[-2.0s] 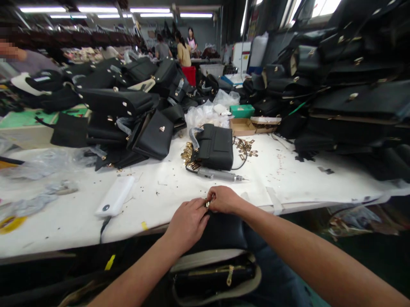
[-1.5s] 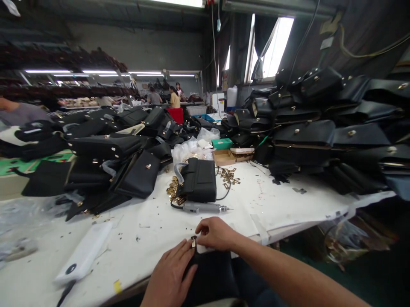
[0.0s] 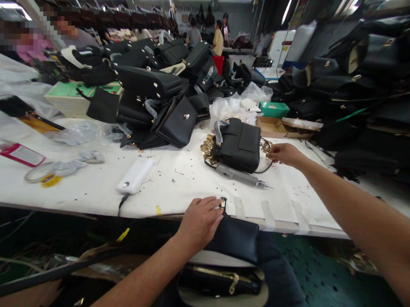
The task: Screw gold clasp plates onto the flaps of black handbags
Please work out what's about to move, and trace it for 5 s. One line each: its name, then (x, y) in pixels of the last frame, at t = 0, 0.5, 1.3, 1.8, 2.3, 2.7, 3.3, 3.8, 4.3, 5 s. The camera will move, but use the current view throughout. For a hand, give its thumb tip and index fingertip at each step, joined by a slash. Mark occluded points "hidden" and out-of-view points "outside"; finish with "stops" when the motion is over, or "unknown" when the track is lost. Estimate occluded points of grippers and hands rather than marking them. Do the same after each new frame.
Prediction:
black handbag: (221, 264) (222, 267) (222, 263) (223, 260) (223, 255) (223, 255) (225, 254) (235, 232) (233, 235) (237, 235)
gray electric screwdriver: (240, 177) (240, 177) (240, 177) (240, 177) (240, 177) (240, 177) (240, 177) (232, 170) (275, 186) (323, 144)
gold clasp plate: (267, 153) (225, 199) (223, 204) (223, 201) stops
left hand: (220, 217)/(225, 213) (221, 215)/(225, 210) (221, 215)/(227, 210) (220, 215)/(226, 211) (220, 213)/(227, 208) (223, 212)/(227, 204) stops
right hand: (266, 156)/(270, 157) (226, 196)/(226, 198) (223, 199)/(224, 202) (227, 197)/(224, 200) (227, 197)/(225, 201) (228, 197)/(225, 200) (227, 197)/(225, 199) (234, 178)/(235, 169) (279, 191)/(269, 183) (310, 136)/(305, 145)

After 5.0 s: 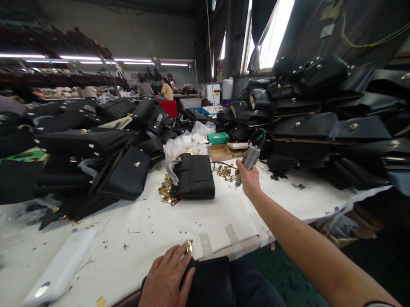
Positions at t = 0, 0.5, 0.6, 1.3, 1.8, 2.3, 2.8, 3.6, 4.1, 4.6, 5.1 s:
black handbag: (208, 286) (207, 284) (207, 283) outside outside outside outside outside outside outside outside
gray electric screwdriver: (249, 163) (243, 164) (243, 164) (207, 206) (200, 212) (200, 212) (198, 203) (182, 214) (176, 216) (270, 185) (265, 188)
right hand: (237, 160)/(240, 166) (233, 161)/(236, 164) (233, 161)/(236, 164) (192, 208)/(197, 211) (183, 215)/(188, 218) (184, 215)/(188, 219) (180, 208)/(186, 210) (168, 226)/(174, 231) (156, 231)/(172, 230) (256, 181)/(259, 190) (252, 185)/(253, 192)

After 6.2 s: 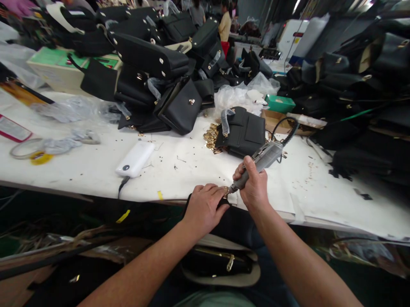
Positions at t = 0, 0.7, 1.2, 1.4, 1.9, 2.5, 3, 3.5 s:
gray electric screwdriver: (258, 165) (257, 166) (259, 167) (259, 167) (261, 167) (261, 167) (252, 167) (236, 169)
left hand: (228, 206)/(230, 193) (228, 207)/(230, 193) (227, 200)/(230, 195) stops
right hand: (246, 157)/(245, 169) (246, 157)/(246, 168) (249, 158)/(248, 169) (248, 158)/(248, 169) (250, 159)/(248, 170) (248, 159)/(246, 171) (235, 164)/(235, 177) (219, 171)/(225, 180)

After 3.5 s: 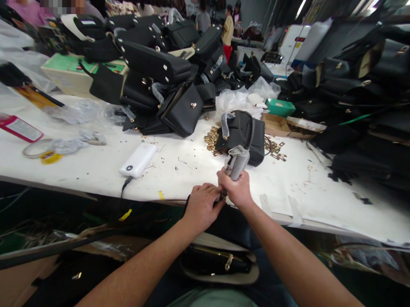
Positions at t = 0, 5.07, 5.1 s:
black handbag: (245, 136) (239, 305) (241, 306)
gray electric screwdriver: (234, 171) (252, 192) (252, 192)
left hand: (223, 202)/(224, 194) outside/(229, 292) outside/(234, 291)
right hand: (218, 173)/(224, 182) (256, 274)/(249, 287) (255, 275)/(248, 292)

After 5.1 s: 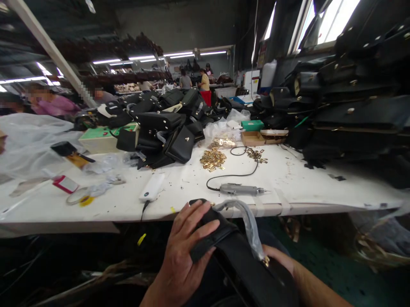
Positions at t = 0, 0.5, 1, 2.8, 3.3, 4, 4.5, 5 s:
black handbag: (240, 263) (236, 254) (233, 248) (236, 227) (233, 218) (228, 229) (227, 225) (227, 221)
left hand: (209, 244)/(219, 226) (230, 219)/(229, 228) (229, 215)/(229, 225) (224, 213)/(216, 226) (219, 200)/(216, 213) (226, 212)/(222, 223) (220, 199)/(220, 208) (220, 200)/(220, 202)
right hand: (255, 251)/(253, 267) (246, 201)/(241, 212) (235, 219)/(225, 214) unknown

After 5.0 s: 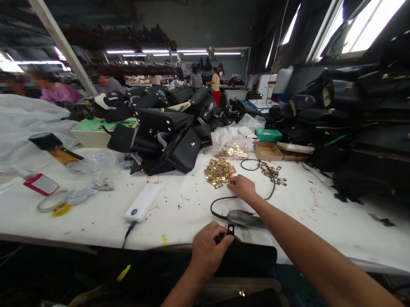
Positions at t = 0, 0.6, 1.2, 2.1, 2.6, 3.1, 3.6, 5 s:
black handbag: (238, 275) (238, 280) (240, 297) (240, 305) (240, 305) (239, 302) (239, 300) (240, 298)
gold clasp plate: (229, 182) (229, 193) (234, 212) (230, 222) stops
left hand: (229, 237)/(229, 239) (230, 237)/(230, 238) (231, 239)/(230, 239) (233, 233)/(233, 229) (233, 232)/(233, 229) (233, 230)/(233, 225) (233, 229)/(235, 230) (233, 230)/(235, 234)
right hand: (230, 184)/(231, 186) (232, 195)/(231, 197) (240, 214)/(238, 215) (232, 226)/(230, 219) (234, 227)/(230, 224) (234, 225)/(231, 220) (234, 224)/(231, 215) (237, 227)/(232, 219)

